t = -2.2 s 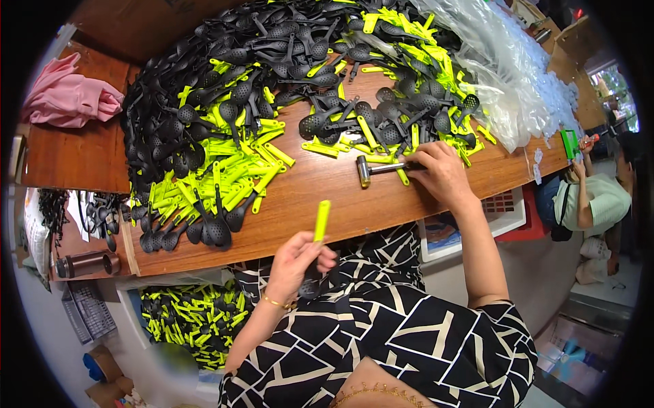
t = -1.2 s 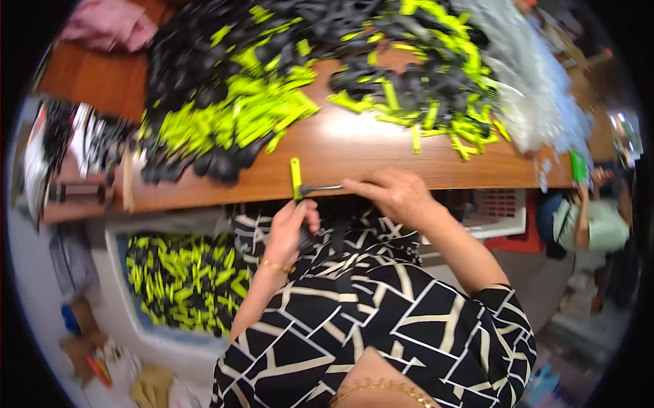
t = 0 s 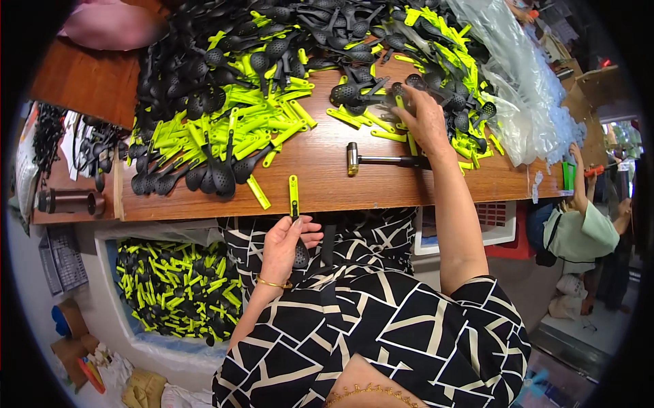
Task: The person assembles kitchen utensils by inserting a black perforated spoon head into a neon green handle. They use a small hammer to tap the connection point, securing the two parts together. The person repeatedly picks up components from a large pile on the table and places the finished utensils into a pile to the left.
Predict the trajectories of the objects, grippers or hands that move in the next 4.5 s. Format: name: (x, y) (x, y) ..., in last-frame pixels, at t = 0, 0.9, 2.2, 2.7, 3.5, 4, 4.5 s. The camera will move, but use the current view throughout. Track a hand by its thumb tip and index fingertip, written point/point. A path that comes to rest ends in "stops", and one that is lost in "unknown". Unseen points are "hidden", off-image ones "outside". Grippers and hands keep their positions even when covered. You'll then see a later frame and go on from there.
right hand: (396, 105)/(402, 87) (406, 69)/(404, 65) (385, 53)/(375, 39) (412, 25)/(404, 8) (419, 47)/(425, 48) (366, 57)/(361, 41) (426, 65)/(418, 64)

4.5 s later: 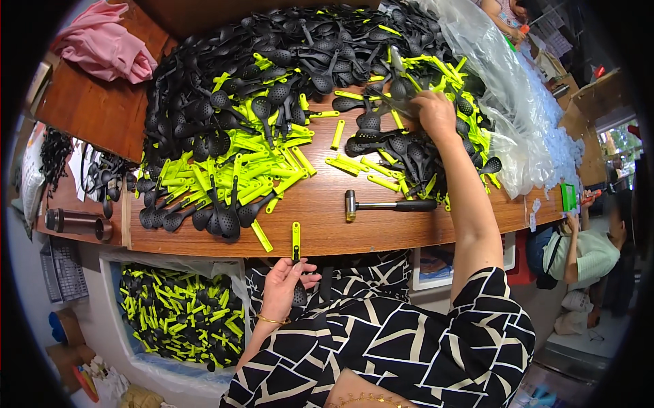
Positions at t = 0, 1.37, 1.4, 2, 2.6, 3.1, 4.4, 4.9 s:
small hammer with black grip: (389, 206) (389, 206) (389, 206) (389, 206) (389, 206) (385, 202) (336, 236) (336, 240)
neon green handle half: hidden (332, 107) (329, 105) (298, 239) (294, 239) (295, 236) (298, 237) (300, 235)
right hand: (422, 105)/(415, 104) (339, 104)/(330, 97) (335, 108)/(324, 97) (300, 238)/(298, 219) (297, 241)/(292, 219) (389, 207)/(389, 194) (344, 243)/(318, 232) (342, 242)/(318, 234)

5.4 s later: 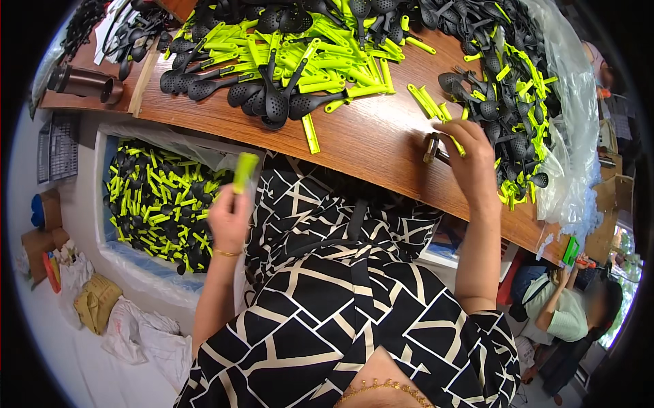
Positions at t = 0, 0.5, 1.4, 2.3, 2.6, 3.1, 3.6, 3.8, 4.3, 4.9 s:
black perforated spoon with green handle: (341, 95) (353, 96) (391, 86) (377, 146) (377, 149) (370, 159) (351, 169) (313, 188) hidden hidden
black perforated spoon with green handle: hidden hidden (292, 93) (292, 93) (292, 93) (292, 93) (292, 93) (292, 93) (292, 93) (324, 101)
neon green handle half: hidden hidden (428, 104) (396, 141) (395, 144) (399, 147) (385, 169) (340, 178) hidden hidden
left hand: (245, 190)/(243, 187) (315, 122)/(321, 103) (393, 92)/(395, 82) (376, 156)/(376, 145) (377, 156)/(376, 147) (369, 165)/(373, 151) (354, 175)/(353, 159) (316, 191)/(316, 181) (219, 208)/(211, 203) (296, 124)/(289, 96)
right hand: (443, 139)/(437, 129) (352, 135)/(345, 125) (436, 121)/(434, 108) (402, 148)/(402, 137) (398, 149)/(399, 138) (378, 162)/(380, 147) (377, 179)/(380, 165) (338, 191)/(333, 177) (318, 105)/(316, 89) (346, 105)/(350, 98)

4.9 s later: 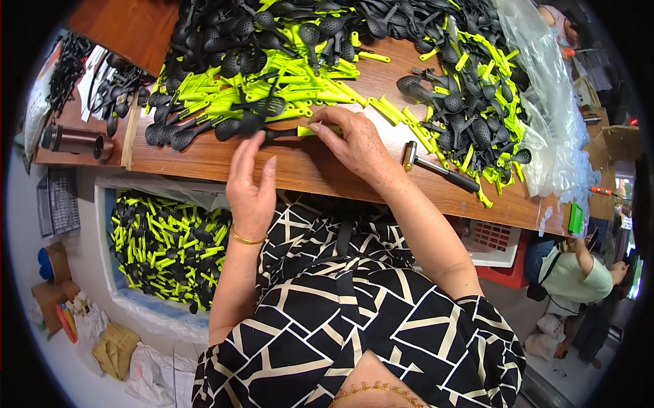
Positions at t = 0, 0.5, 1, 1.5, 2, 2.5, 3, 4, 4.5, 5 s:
black perforated spoon with green handle: (292, 132) (309, 175) (300, 161) (298, 148) (301, 152) (295, 150) (302, 153) (299, 153) (315, 158) (321, 169)
neon green handle half: hidden hidden hidden hidden hidden hidden hidden hidden (325, 128) (357, 126)
left hand: (271, 158)/(259, 134) (311, 182)/(314, 159) (309, 163)/(315, 150) (303, 149)/(307, 141) (303, 149)/(310, 146) (296, 147)/(304, 140) (305, 149)/(311, 143) (303, 149)/(309, 144) (318, 159)/(325, 148) (318, 167)/(331, 154)
right hand: (312, 132)/(316, 124) (338, 163)/(332, 156) (426, 112)/(424, 102) (392, 68)/(389, 55) (399, 91)/(398, 84) (348, 65)/(344, 47) (414, 92)/(410, 80) (353, 78)/(349, 67) (325, 137)/(325, 105) (356, 130)/(364, 100)

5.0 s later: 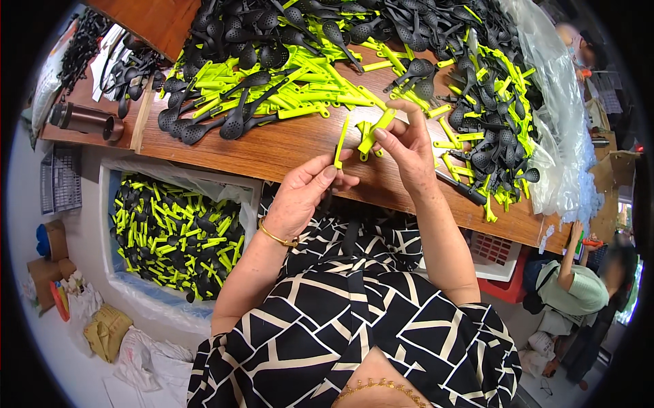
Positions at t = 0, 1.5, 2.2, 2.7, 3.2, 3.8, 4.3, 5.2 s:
black perforated spoon with green handle: (336, 169) (302, 190) (221, 233) hidden hidden hidden hidden hidden
black perforated spoon with green handle: (255, 103) (255, 103) (255, 103) (255, 103) (259, 96) (265, 74) (318, 156) (323, 162)
left hand: (334, 167)/(347, 155) (303, 189)/(310, 184) (229, 230)/(220, 222) (261, 114)/(256, 101) (281, 102)/(278, 91) (273, 72)/(269, 61) (323, 154)/(325, 142) (331, 161)/(332, 152)
right hand: (375, 134)/(385, 105) (360, 177)/(358, 146) (362, 139)/(368, 122) (411, 113)/(413, 107) (410, 116)/(412, 112) (420, 99)/(421, 84) (447, 94)/(443, 85) (420, 70)/(413, 62)

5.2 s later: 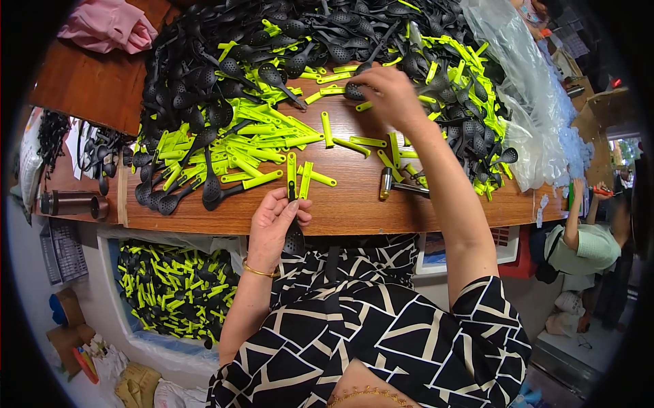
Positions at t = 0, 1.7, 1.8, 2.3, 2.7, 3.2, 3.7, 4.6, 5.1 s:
small hammer with black grip: (414, 190) (414, 190) (414, 190) (414, 190) (414, 190) (400, 197) (336, 214) (392, 191) (392, 191)
black perforated spoon with green handle: (292, 203) (299, 218) (296, 220) (291, 239) (291, 244) (282, 235) (284, 235) (232, 275) hidden
neon green handle half: hidden (317, 198) (321, 204) (312, 224) (300, 224) (281, 212) (283, 212) hidden hidden
neon green handle half: hidden (320, 96) (320, 96) (320, 96) (320, 96) (320, 96) (320, 96) (327, 92) (359, 86)
left hand: (296, 203)/(297, 192) (306, 219)/(303, 209) (301, 221)/(296, 208) (300, 239)/(293, 231) (293, 244)/(297, 235) (282, 235)/(295, 238) (285, 236)/(294, 233) (238, 272)/(231, 271) (217, 174)/(203, 168)
right hand: (365, 86)/(356, 80) (313, 214)/(308, 200) (316, 215)/(310, 204) (301, 237)/(301, 224) (320, 230)/(321, 216) (408, 202)/(413, 193) (350, 216)/(328, 209) (345, 81)/(339, 70) (359, 96)/(360, 90)

